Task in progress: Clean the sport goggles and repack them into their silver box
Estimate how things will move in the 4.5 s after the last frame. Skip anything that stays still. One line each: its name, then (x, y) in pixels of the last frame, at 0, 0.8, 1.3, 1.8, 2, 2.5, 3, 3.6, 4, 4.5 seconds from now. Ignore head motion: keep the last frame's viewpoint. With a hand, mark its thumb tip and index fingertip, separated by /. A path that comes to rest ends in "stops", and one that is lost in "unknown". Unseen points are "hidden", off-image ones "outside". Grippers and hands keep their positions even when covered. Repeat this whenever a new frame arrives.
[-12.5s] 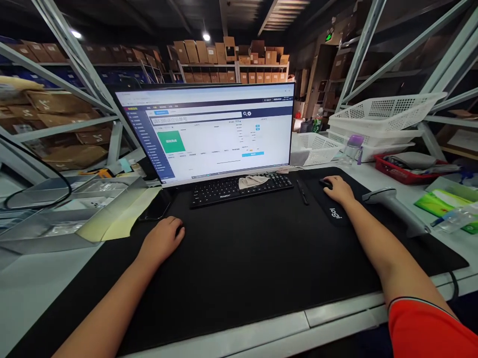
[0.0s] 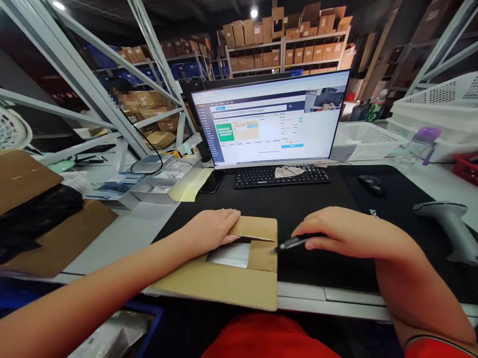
brown cardboard shipping box: (228, 259) (216, 227) (224, 226) (221, 228) (225, 226) (219, 229) (216, 228) (214, 230) (212, 229) (217, 228)
black utility knife: (294, 243) (249, 257) (223, 265) (234, 266) (219, 272) (240, 255) (308, 172) (340, 181) stops
silver goggles box: (232, 255) (215, 215) (221, 217) (216, 217) (221, 217) (215, 217) (215, 215) (215, 216) (213, 213) (210, 214)
left hand: (238, 233)/(240, 216) (202, 218)/(188, 203) (210, 216)/(195, 206) (199, 216)/(190, 202) (205, 214)/(196, 204) (200, 216)/(198, 201) (178, 226)/(173, 208) (185, 226)/(202, 221) (199, 207)/(204, 187) (186, 184)/(204, 186)

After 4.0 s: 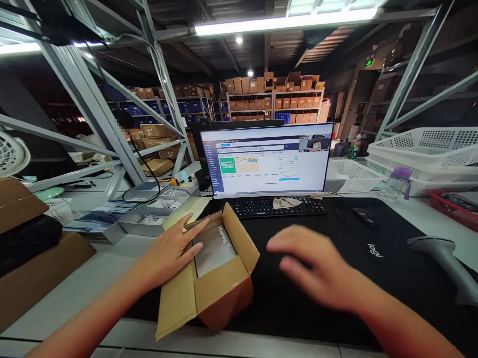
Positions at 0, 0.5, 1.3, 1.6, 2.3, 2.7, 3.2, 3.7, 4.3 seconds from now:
brown cardboard shipping box: (211, 268) (218, 268) (219, 268) (222, 273) (237, 277) (261, 271) (257, 251) (257, 248) (217, 188)
silver goggles box: (213, 250) (211, 251) (216, 265) (218, 267) (244, 261) hidden hidden hidden (253, 259)
left hand: (200, 243)/(205, 220) (187, 217)/(204, 218) (178, 222)/(202, 237) (178, 221)/(199, 239) (215, 203)/(218, 226) (249, 206)/(241, 196) (242, 255)/(240, 200) (248, 258)/(262, 206) (188, 201)/(185, 162)
right hand: (283, 254)/(269, 243) (218, 266)/(225, 270) (240, 239)/(248, 272) (245, 297)/(235, 254) (257, 303)/(265, 236) (276, 282)/(285, 231) (271, 282)/(257, 248) (294, 285)/(275, 234) (284, 282)/(279, 230)

